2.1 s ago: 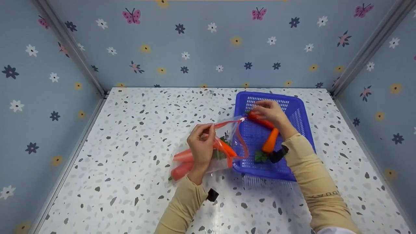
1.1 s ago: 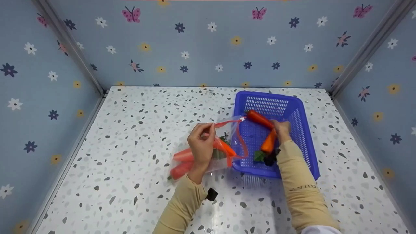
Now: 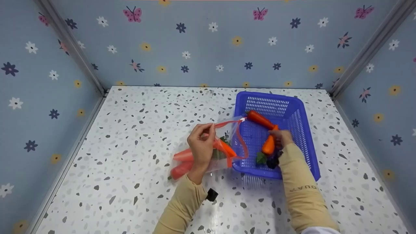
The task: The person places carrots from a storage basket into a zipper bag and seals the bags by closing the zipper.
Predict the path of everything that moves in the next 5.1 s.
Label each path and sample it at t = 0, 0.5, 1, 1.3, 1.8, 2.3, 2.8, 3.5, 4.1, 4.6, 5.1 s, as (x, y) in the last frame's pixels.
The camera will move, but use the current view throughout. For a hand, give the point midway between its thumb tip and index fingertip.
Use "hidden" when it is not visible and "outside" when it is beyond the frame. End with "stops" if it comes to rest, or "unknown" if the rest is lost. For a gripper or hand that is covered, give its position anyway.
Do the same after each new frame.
orange carrot with green leaves: (270, 143) (266, 140) (268, 132) (270, 127) (270, 125) (264, 125) (248, 132) (231, 142) (222, 143) hidden hidden
right hand: (266, 131) (264, 127) (269, 119) (273, 114) (272, 110) (269, 110) (254, 116) (233, 127) (229, 129) (238, 116) (245, 103)

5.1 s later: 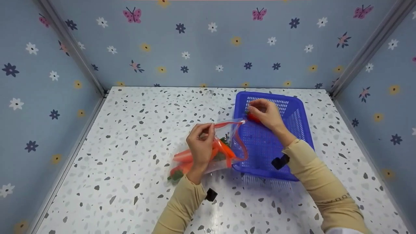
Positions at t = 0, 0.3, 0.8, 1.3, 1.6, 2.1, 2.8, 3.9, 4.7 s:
red-orange carrot with short stem: (255, 119) (255, 119) (255, 119) (255, 119) (258, 119) (259, 120) (260, 120) (258, 106) (257, 101)
right hand: (244, 103) (247, 100) (252, 101) (257, 107) (257, 112) (256, 118) (259, 120) (258, 107) (258, 101)

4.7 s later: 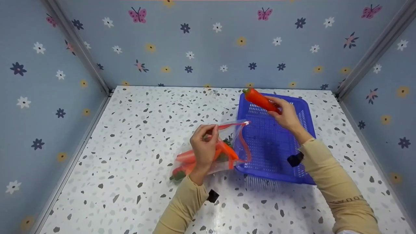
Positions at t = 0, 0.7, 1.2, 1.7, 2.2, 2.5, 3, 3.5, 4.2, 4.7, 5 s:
clear zipper bag with red seal: (218, 151) (218, 151) (218, 151) (218, 152) (217, 152) (217, 152) (216, 151) (216, 148) (217, 144) (215, 142) (214, 139)
red-orange carrot with short stem: (262, 102) (257, 125) (248, 143) (235, 145) (228, 145) (224, 144) hidden hidden hidden hidden hidden
left hand: (212, 124) (214, 124) (213, 124) (212, 124) (212, 124) (212, 123) (210, 122) (208, 117) (208, 110) (209, 108) (207, 106)
right hand: (262, 102) (258, 123) (251, 142) (238, 145) (229, 143) (225, 141) (222, 134) (235, 123) (246, 121) stops

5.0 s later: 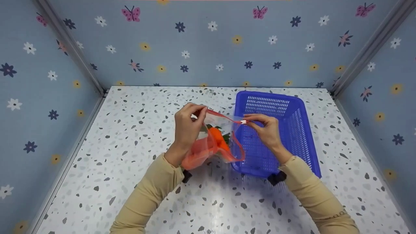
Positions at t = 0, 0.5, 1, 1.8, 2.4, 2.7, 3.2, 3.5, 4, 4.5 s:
clear zipper bag with red seal: (211, 139) (206, 136) (207, 135) (193, 130) (193, 130) (191, 129) (189, 130) (207, 132) stops
left hand: (203, 106) (197, 105) (202, 109) (237, 111) (237, 110) (235, 111) (228, 110) (211, 106) (185, 103) (164, 105)
right hand: (241, 118) (241, 114) (241, 112) (239, 112) (238, 113) (238, 113) (238, 111) (245, 108) (249, 109) (252, 111)

